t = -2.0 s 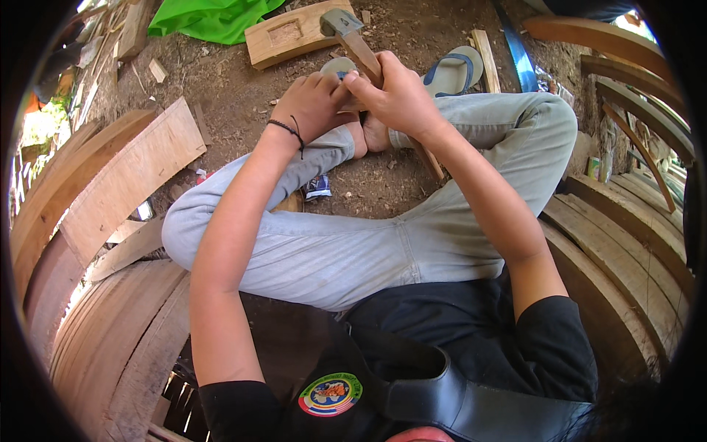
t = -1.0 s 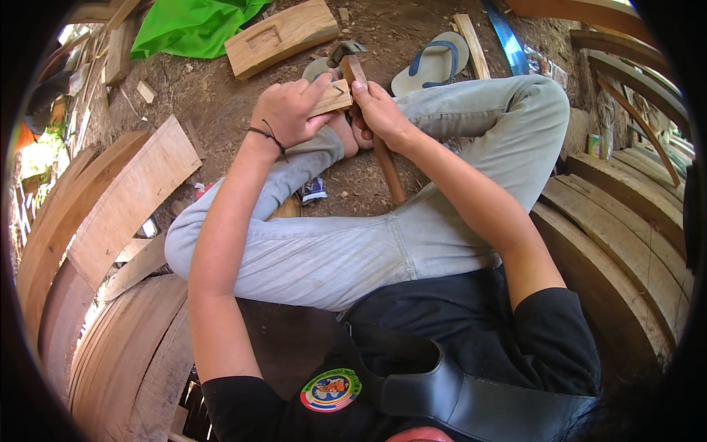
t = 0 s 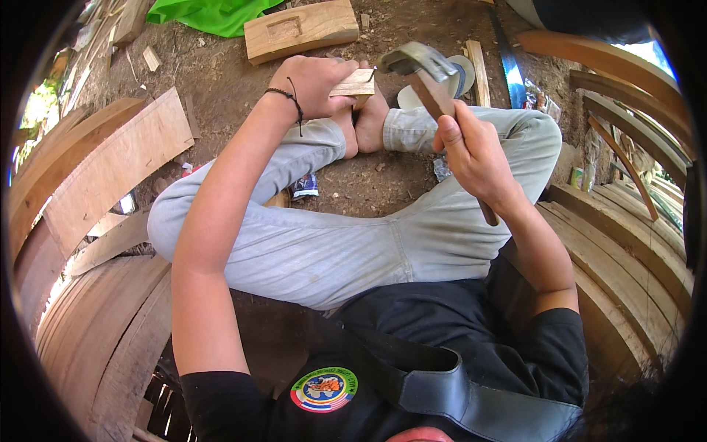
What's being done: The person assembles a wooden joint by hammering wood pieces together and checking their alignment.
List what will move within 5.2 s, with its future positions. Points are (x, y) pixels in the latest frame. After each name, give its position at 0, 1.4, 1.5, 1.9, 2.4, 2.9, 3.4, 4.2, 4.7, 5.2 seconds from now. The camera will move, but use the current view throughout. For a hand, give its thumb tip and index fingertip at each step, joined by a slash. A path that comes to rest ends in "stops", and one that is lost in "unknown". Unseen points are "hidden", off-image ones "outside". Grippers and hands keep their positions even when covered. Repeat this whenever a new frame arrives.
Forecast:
claw hammer with wooden handle: (441, 105) (534, 63) (454, 97) (428, 96) (582, 61) (434, 92) (581, 65) (425, 111) (646, 106) (429, 105)
left hand: (346, 99)/(358, 67) (341, 102)/(346, 74) (342, 102)/(347, 75) (342, 103)/(346, 74) (340, 101)/(346, 73) (340, 106)/(343, 77) (340, 104)/(348, 75) (350, 98)/(346, 80) stops
right hand: (440, 116)/(439, 120) (503, 72)/(483, 88) (452, 103)/(454, 109) (439, 91)/(447, 107) (491, 81)/(467, 96) (448, 91)/(446, 111) (466, 84)/(460, 93) (436, 108)/(443, 116) (485, 100)/(472, 117) (440, 98)/(454, 111)

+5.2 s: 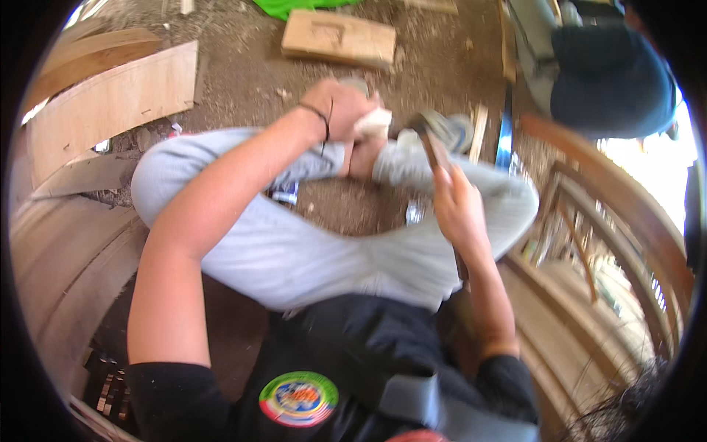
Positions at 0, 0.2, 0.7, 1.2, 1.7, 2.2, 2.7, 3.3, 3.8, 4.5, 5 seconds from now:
claw hammer with wooden handle: (441, 164) (557, 207) (510, 149) (434, 173) (427, 168) (395, 125) (377, 109) (369, 104) stops
L-shaped wooden piece with nail: (368, 122) (367, 121) (353, 115) (355, 112) (356, 111) (374, 111) (361, 118) (327, 49) (353, 113) stops
straight wooden stick with split end: hidden hidden hidden hidden hidden (374, 126) (365, 123) (355, 122) (354, 122) (354, 122) (360, 124)
left hand: (367, 130)/(370, 111) (366, 132)/(372, 110) (350, 135)/(363, 96) (345, 121)/(352, 101) (342, 121)/(349, 99) (360, 132)/(355, 103) (353, 128)/(362, 105) (335, 72)/(337, 41) (349, 129)/(369, 100) (336, 120)/(349, 99) (339, 122)/(347, 101)
right hand: (453, 163)/(457, 175) (455, 183)/(453, 194) (522, 158)/(480, 154) (433, 183)/(423, 187) (417, 182)/(418, 176) (370, 129)/(390, 121) (356, 135)/(376, 106) (352, 132)/(376, 103) (350, 129)/(365, 106) (349, 129)/(366, 105) (352, 130)/(371, 106)

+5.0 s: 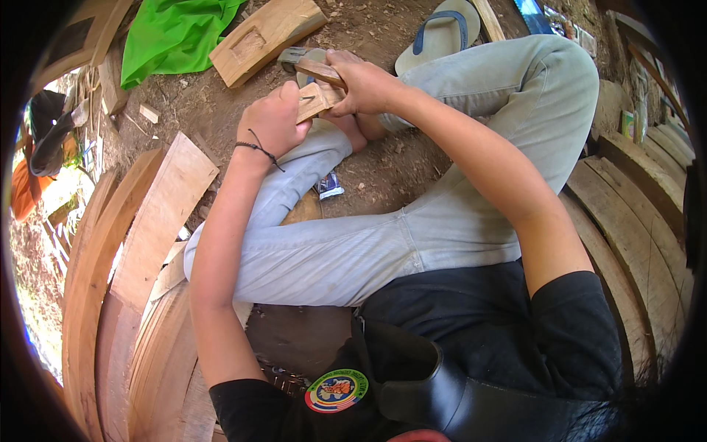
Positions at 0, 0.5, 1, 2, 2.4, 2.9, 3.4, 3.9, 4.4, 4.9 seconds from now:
claw hammer with wooden handle: (329, 75) (396, 48) (413, 81) (397, 66) (427, 91) outside (305, 101) (375, 119) (354, 110) outside
L-shaped wooden piece with nail: (306, 104) (324, 94) (332, 93) (333, 89) (325, 97) (319, 96) (323, 93) (327, 92) stops
left hand: (305, 118)/(291, 99) (311, 115)/(301, 93) (319, 101)/(312, 86) (321, 98)/(313, 85) (316, 109)/(304, 88) (307, 106)/(301, 94) (311, 107)/(305, 94) (312, 99)/(310, 92) stops
right hand: (328, 111)/(330, 72) (384, 80)/(377, 68) (362, 169)/(381, 106) (360, 168)/(361, 120) (406, 128)/(403, 95) (342, 161)/(348, 108) (313, 229)/(336, 104) (398, 119)/(409, 116) (364, 138)/(389, 132) (416, 134)/(370, 122)

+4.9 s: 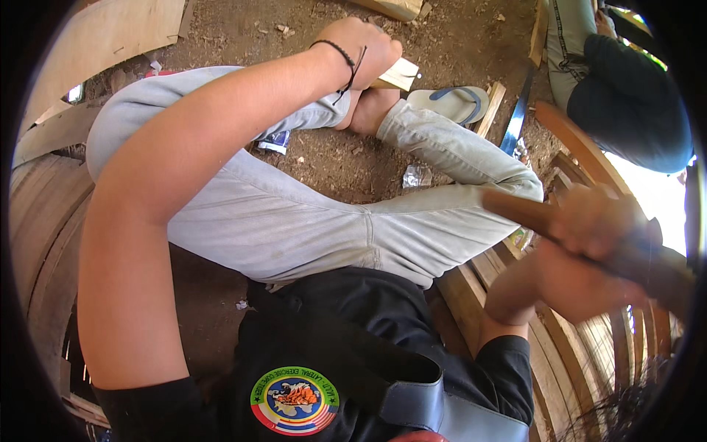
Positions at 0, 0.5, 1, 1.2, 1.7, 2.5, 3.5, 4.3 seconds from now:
claw hammer with wooden handle: (630, 256) (436, 137) (454, 170) (474, 196) (536, 150) (626, 271) (468, 145) (460, 141)
L-shaped wooden piece with nail: (394, 73) (393, 61) (386, 65) (377, 61) (374, 63) (377, 63) (379, 72) (385, 78)
left hand: (376, 63)/(372, 54) (376, 49)/(371, 43) (370, 66)/(384, 43) (359, 68)/(373, 44) (348, 62)/(357, 48) (349, 64)/(358, 49) (356, 72)/(366, 57) (359, 76)/(365, 61)
right hand: (585, 203)/(554, 175) (454, 131)/(447, 138) (442, 202)/(437, 157) (458, 250)/(420, 194) (495, 217)/(461, 196) (564, 278)/(524, 219) (485, 189)/(467, 199) (486, 195)/(465, 205)

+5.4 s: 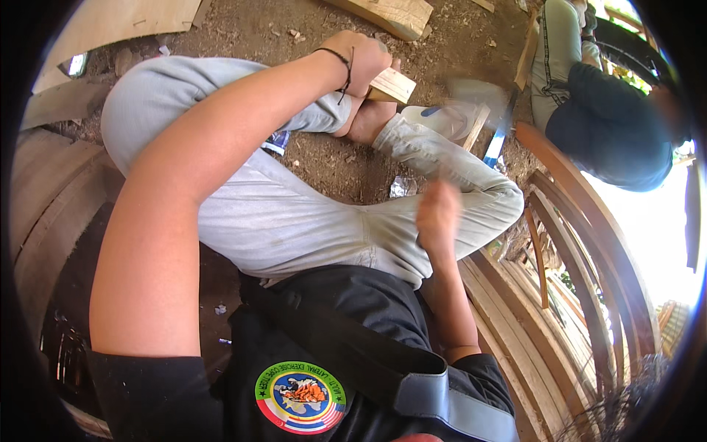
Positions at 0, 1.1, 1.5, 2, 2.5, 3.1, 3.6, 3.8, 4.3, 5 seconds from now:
claw hammer with wooden handle: (451, 155) (439, 157) (497, 101) stops
L-shaped wooden piece with nail: (387, 84) (365, 17) (378, 8) (340, 59) (322, 88) (368, 151) (384, 178) (306, 162) (69, 239) (377, 46)
straight wooden stick with split end: (379, 96) (403, 56) (478, 36) (443, 78) (426, 118) (448, 174) (433, 181) (378, 176) (421, 165) (378, 72)
left hand: (361, 84)/(370, 73) (356, 38)/(357, 22) (401, 20)/(389, 9) (364, 75)/(351, 54) (344, 122)/(351, 76) (386, 179)/(394, 138) (384, 185)/(395, 147) (329, 169)/(337, 135) unknown
right hand: (446, 200)/(426, 205) (442, 175)/(423, 178) (477, 124)/(524, 111) (459, 128)/(465, 111) (449, 173)/(474, 148) (456, 175)/(480, 166) (426, 171)/(441, 163) (395, 204)/(404, 185) (422, 189)/(426, 184) (355, 90)/(384, 70)

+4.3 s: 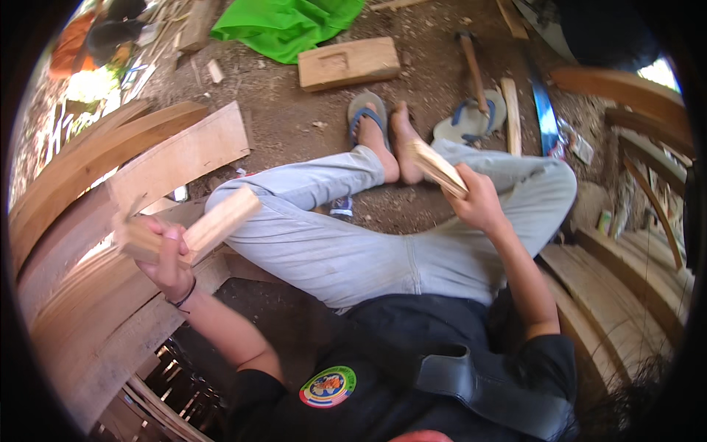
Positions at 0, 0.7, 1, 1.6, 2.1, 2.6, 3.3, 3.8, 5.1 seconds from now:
L-shaped wooden piece with nail: (177, 245) (297, 120) (309, 118) (357, 119) (356, 120) (357, 121) (353, 126) (358, 126) (371, 128)
straight wooden stick with split end: (439, 169) (373, 115) (382, 119) (388, 123) (386, 126) (384, 129) (384, 130) (387, 129) (398, 128)
left hand: (173, 234)/(156, 222) (324, 129)/(303, 109) (327, 131)/(312, 113) (351, 134)/(346, 114) (352, 134)/(347, 116) (351, 137)/(345, 116) (351, 140)/(344, 122) (353, 140)/(348, 122) (360, 139)/(356, 125)
right hand: (452, 191)/(454, 184) (367, 138)/(376, 111) (373, 136)/(382, 111) (385, 141)/(384, 105) (383, 142)/(381, 107) (381, 141)/(382, 120) (385, 144)/(384, 114) (385, 144)/(384, 112) (474, 88)/(489, 83)

